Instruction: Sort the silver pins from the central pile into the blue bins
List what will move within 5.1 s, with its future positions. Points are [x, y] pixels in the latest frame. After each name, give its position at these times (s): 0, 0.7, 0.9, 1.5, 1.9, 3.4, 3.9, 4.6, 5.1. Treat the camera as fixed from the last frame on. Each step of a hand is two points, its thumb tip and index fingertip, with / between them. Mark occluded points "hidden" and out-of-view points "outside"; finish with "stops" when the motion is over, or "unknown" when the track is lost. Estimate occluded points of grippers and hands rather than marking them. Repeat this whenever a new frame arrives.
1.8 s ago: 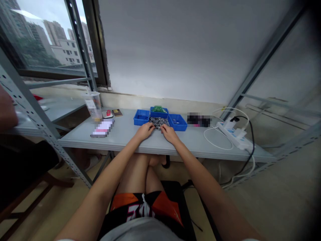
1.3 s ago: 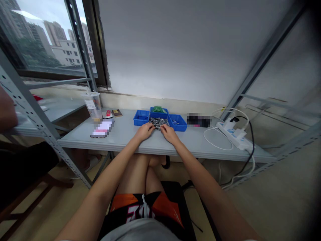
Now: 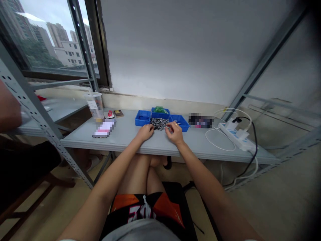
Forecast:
right hand: [166, 128]/[166, 126] [168, 131]/[167, 130] [169, 131]/[167, 129] [167, 131]/[166, 130] [168, 132]/[167, 130] [162, 130]/[161, 130] stops

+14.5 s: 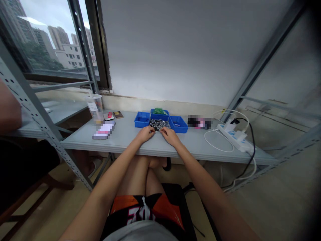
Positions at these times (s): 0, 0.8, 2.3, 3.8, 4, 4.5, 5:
silver pin: [158, 131] [157, 131] [157, 130] [156, 122] [156, 122] [157, 125] [158, 128]
left hand: [154, 132]/[155, 133] [155, 130]/[156, 131] [152, 131]/[154, 131] [153, 122]/[154, 123] [151, 122]/[152, 122] [153, 126]/[154, 126] [155, 127]/[158, 126]
right hand: [161, 131]/[160, 131] [160, 133]/[158, 133] [163, 133]/[161, 131] [161, 123]/[157, 123] [161, 124]/[158, 123] [161, 127]/[159, 128] [157, 129]/[156, 132]

